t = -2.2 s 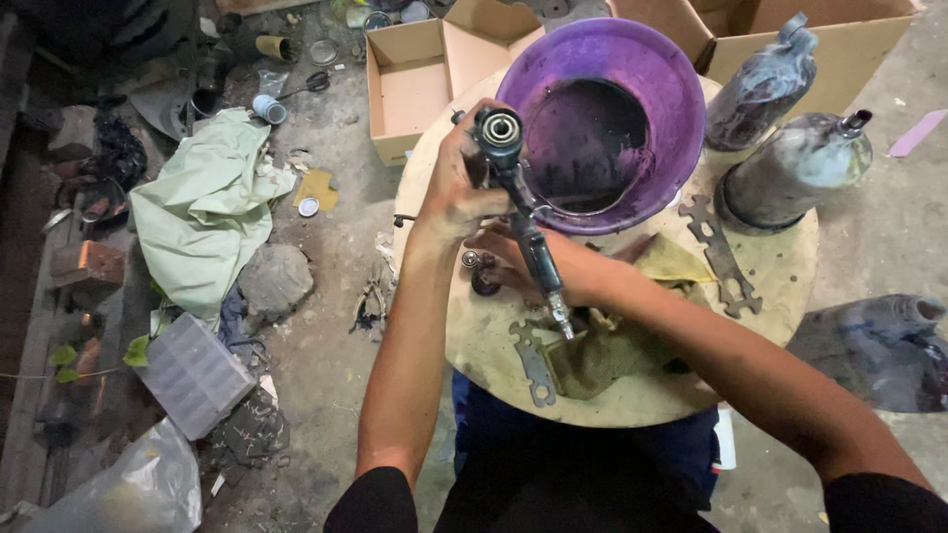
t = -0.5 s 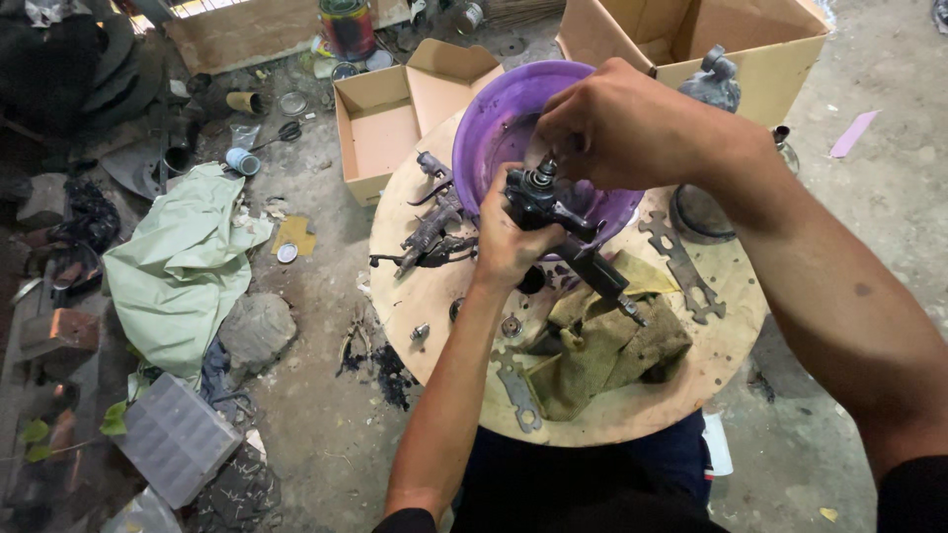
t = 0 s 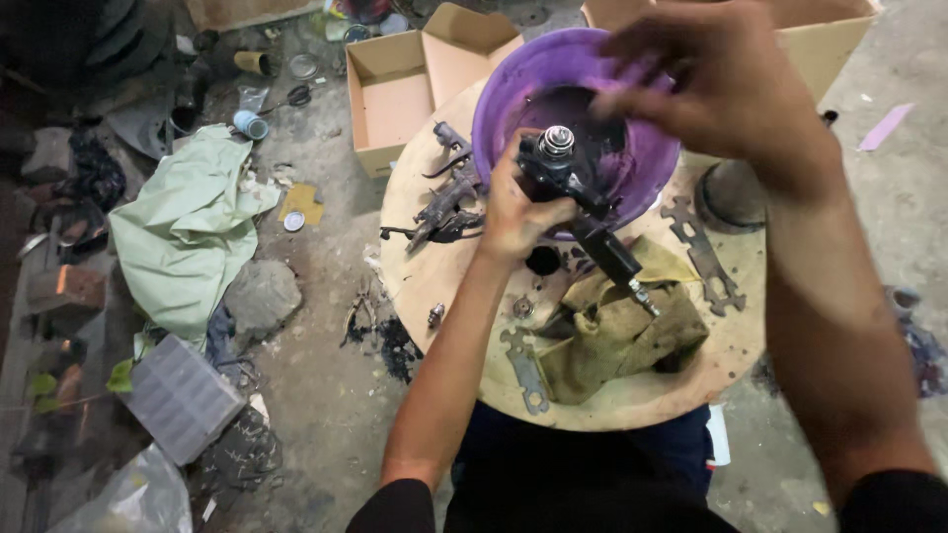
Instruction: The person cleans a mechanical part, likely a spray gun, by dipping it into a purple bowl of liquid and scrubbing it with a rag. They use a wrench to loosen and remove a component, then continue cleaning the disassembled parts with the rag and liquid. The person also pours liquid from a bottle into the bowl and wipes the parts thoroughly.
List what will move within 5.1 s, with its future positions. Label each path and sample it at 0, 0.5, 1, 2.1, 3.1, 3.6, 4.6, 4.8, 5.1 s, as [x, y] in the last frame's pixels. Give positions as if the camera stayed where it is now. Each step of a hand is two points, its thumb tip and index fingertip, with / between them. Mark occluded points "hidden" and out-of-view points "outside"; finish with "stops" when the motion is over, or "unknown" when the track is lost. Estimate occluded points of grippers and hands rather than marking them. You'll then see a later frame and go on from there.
black spray gun body: [578, 207] [499, 156] [494, 162] [599, 203] [594, 217] [591, 214] [575, 236] [574, 240] [591, 230]
round metal baffle ring: [557, 142] [454, 57] [448, 65] [577, 131] hidden hidden hidden hidden hidden
silver fluid nozzle: [436, 314] [436, 314] hidden hidden [568, 137] [577, 136] [580, 149] [585, 156] [592, 147]
left hand: [577, 207]/[559, 144] [484, 144]/[470, 73] [478, 151]/[461, 73] [594, 196]/[586, 133] [599, 212]/[593, 140] [592, 207]/[580, 140] [573, 224]/[586, 148] [574, 231]/[597, 132] [600, 217]/[590, 150]
right hand: [596, 105]/[597, 52] [470, 333]/[434, 306] [466, 251]/[456, 243] [603, 125]/[569, 103] [583, 140]/[580, 129] [587, 139]/[588, 113] [595, 158]/[599, 135] [616, 175]/[610, 145] [607, 160]/[623, 148]

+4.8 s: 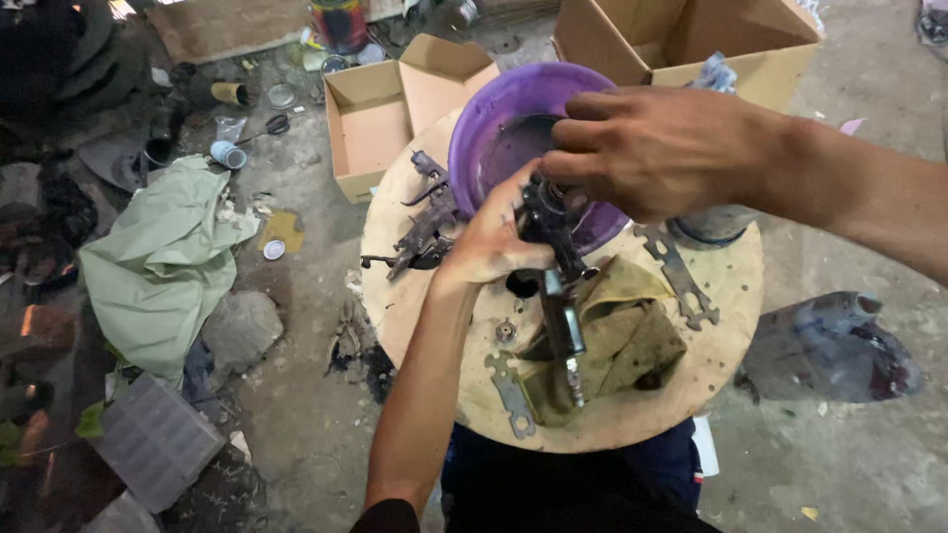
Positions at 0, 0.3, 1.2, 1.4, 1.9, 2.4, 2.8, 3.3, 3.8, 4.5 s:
black spray gun body: [552, 266] [568, 256] [573, 249] [575, 257] [575, 225] [580, 295] [572, 275] [576, 283] [576, 290] [578, 296]
silver fluid nozzle: [558, 191] [564, 182] [561, 183] [563, 188] [560, 195] [557, 201] [555, 206] [554, 212] [567, 203] [575, 228]
left hand: [552, 258]/[569, 165] [576, 243]/[563, 181] [580, 237]/[550, 184] [577, 246]/[557, 187] [603, 204]/[542, 170] [577, 288]/[569, 212] [576, 265]/[550, 203] [573, 276]/[552, 209] [570, 283]/[549, 220] [576, 294]/[556, 229]
right hand: [589, 205]/[582, 178] [579, 191]/[594, 180] [564, 185]/[580, 171] [572, 188]/[574, 177] [539, 123]/[588, 169] [534, 201]/[566, 209] [572, 219]/[595, 203] [565, 224]/[544, 201] [598, 221]/[568, 205] [578, 241]/[572, 223]

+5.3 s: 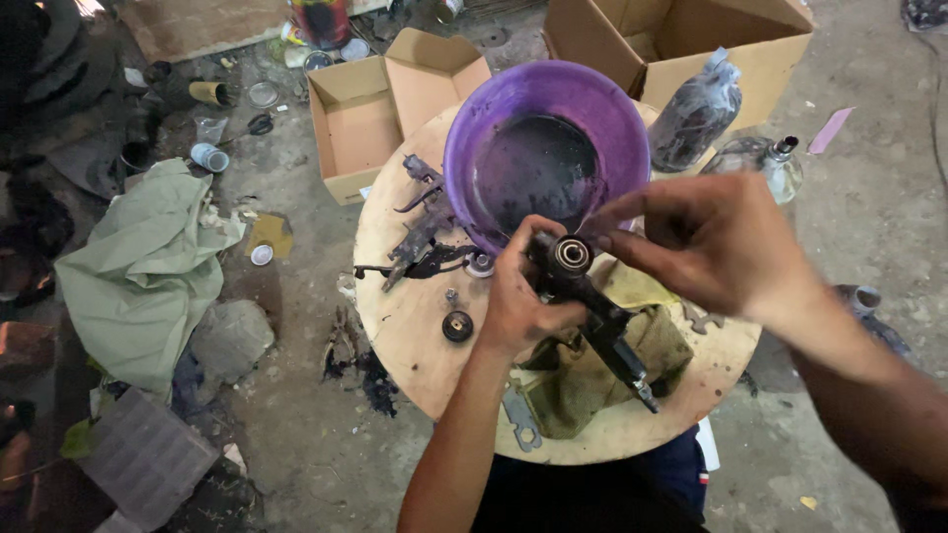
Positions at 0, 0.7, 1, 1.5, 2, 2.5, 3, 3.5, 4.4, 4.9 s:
black spray gun body: [590, 308] [590, 315] [588, 310] [595, 313] [593, 315] [593, 318] [590, 313] [584, 303] [588, 275] [589, 278]
round metal baffle ring: [573, 253] [569, 261] [566, 252] [569, 252] [569, 253] [572, 258] [565, 250] [557, 245] [563, 218] [571, 219]
silver fluid nozzle: [595, 232] [574, 251] [641, 177] [636, 196] [644, 181] [657, 180] [589, 221] [563, 237] [572, 210] [579, 213]
left hand: [582, 308]/[564, 240] [587, 311]/[568, 242] [582, 305]/[561, 240] [584, 303]/[565, 241] [585, 306]/[566, 242] [584, 309]/[568, 245] [578, 303]/[561, 239] [583, 293]/[556, 230] [590, 267]/[563, 203] [595, 271]/[569, 209]
right hand: [610, 246]/[604, 231] [575, 260]/[567, 254] [660, 192]/[632, 167] [658, 204]/[645, 166] [677, 181]/[642, 181] [700, 193]/[649, 162] [608, 234]/[580, 209] [586, 245]/[541, 232] [599, 213]/[568, 196] [596, 220]/[569, 199]

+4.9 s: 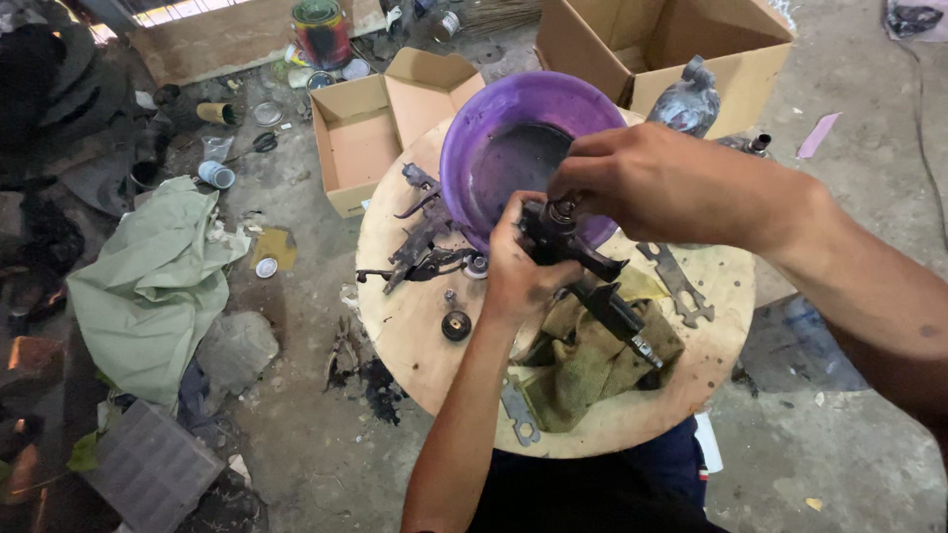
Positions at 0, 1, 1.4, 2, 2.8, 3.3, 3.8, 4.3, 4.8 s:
black spray gun body: [578, 272] [581, 277] [596, 287] [581, 278] stops
left hand: [583, 265]/[556, 207] [587, 267]/[557, 208] [598, 278]/[585, 219] [582, 267]/[564, 210] [584, 264]/[558, 206] [591, 268]/[561, 210] [586, 264]/[560, 212] stops
right hand: [579, 213]/[553, 194] [558, 214]/[585, 214] [556, 210]/[599, 203] [556, 207]/[594, 198] [566, 224]/[600, 213] [584, 235]/[576, 211] [572, 239]/[594, 218] [553, 224]/[573, 209] [579, 229]/[586, 214]

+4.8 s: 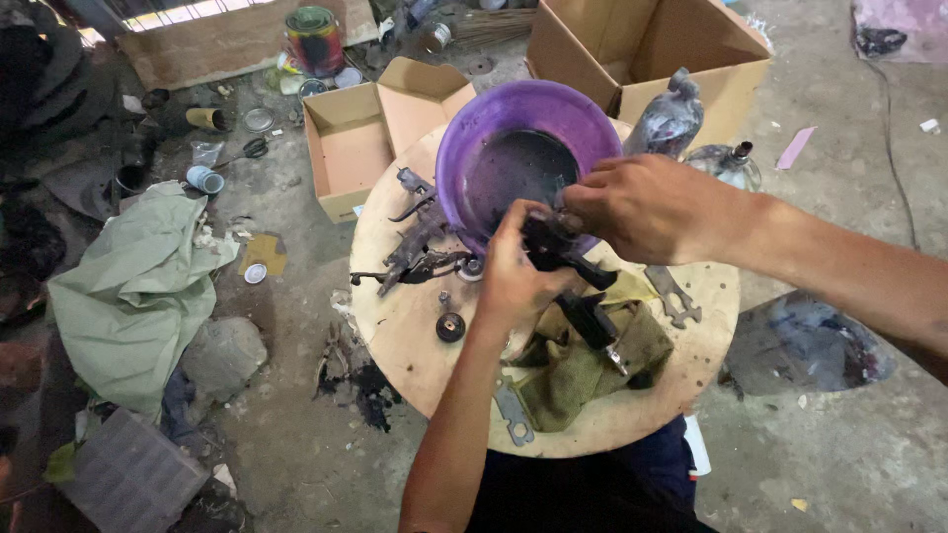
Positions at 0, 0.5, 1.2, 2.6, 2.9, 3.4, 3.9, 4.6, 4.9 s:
black spray gun body: [570, 283] [558, 273] [564, 268] [518, 270] [532, 297] [556, 327] [554, 333] [550, 350] [563, 391]
silver fluid nozzle: [567, 219] [559, 204] [565, 199] [495, 203] [520, 225] [549, 261] [550, 267] [548, 293] [553, 327]
short flat silver wrench: [511, 409] [511, 409] [511, 409] [518, 429] [665, 263] [572, 239] [571, 243] [570, 267] [571, 301]
left hand: [575, 272]/[553, 216] [567, 257]/[546, 207] [570, 255]/[545, 206] [515, 262]/[495, 202] [530, 285]/[517, 221] [543, 316]/[538, 241] [545, 326]/[543, 245] [540, 344]/[524, 257] [555, 383]/[554, 301]
right hand: [572, 235]/[577, 221] [563, 200]/[580, 195] [577, 208]/[577, 190] [552, 490]/[526, 448] [715, 277]/[706, 283] [605, 205]/[591, 212] [604, 210]/[590, 218] [605, 258]/[594, 246] [581, 318]/[572, 292]

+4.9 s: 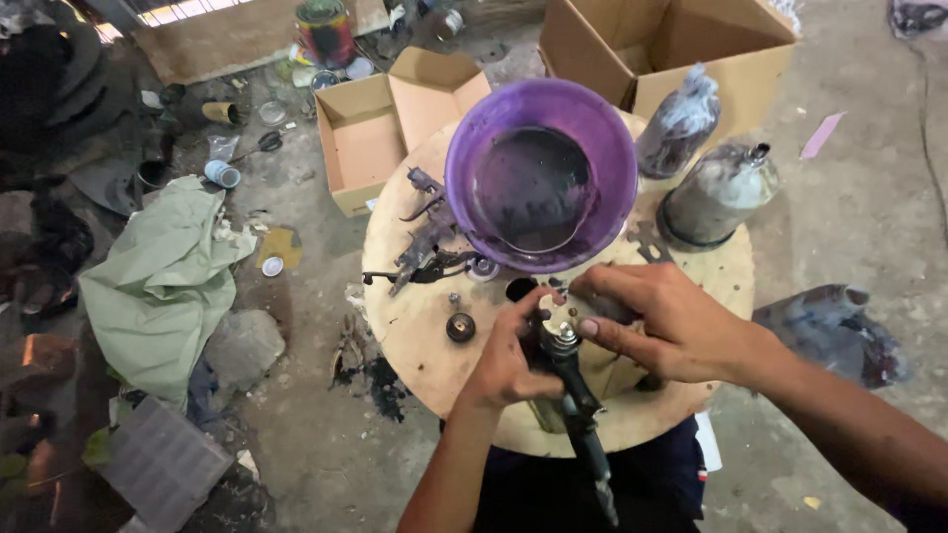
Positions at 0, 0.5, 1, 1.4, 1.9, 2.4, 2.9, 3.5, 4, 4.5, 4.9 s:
black spray gun body: [573, 397] [578, 387] [570, 373] [573, 376] [575, 382] [574, 385] [585, 396] [587, 404] [583, 403] stops
silver fluid nozzle: [564, 332] [580, 327] [568, 311] [565, 322] [567, 333] [569, 332] [579, 339] [583, 342] [583, 346] [564, 341] [572, 343]
short flat silver wrench: [581, 311] [585, 292] [579, 282] [581, 297] [604, 333] [599, 335] [598, 286] [580, 314] [578, 316] [590, 340] [582, 306]
left hand: [565, 389]/[566, 305] [569, 414]/[568, 289] [594, 330]/[575, 291] [588, 334]/[566, 312] [592, 343]/[565, 318] [594, 341]/[569, 321] [605, 350]/[586, 320] [609, 363]/[600, 300] [603, 361]/[600, 308] [608, 351]/[577, 322] [598, 358]/[579, 321]
right hand: [590, 329]/[582, 300] [588, 303]/[579, 297] [582, 301]/[568, 306] [579, 311]/[609, 324] [603, 320]/[602, 346] [609, 320]/[604, 347] [601, 276]/[583, 288] [572, 311]/[570, 317] [583, 314]/[578, 320] [591, 353]/[562, 307] [586, 305]/[577, 308]

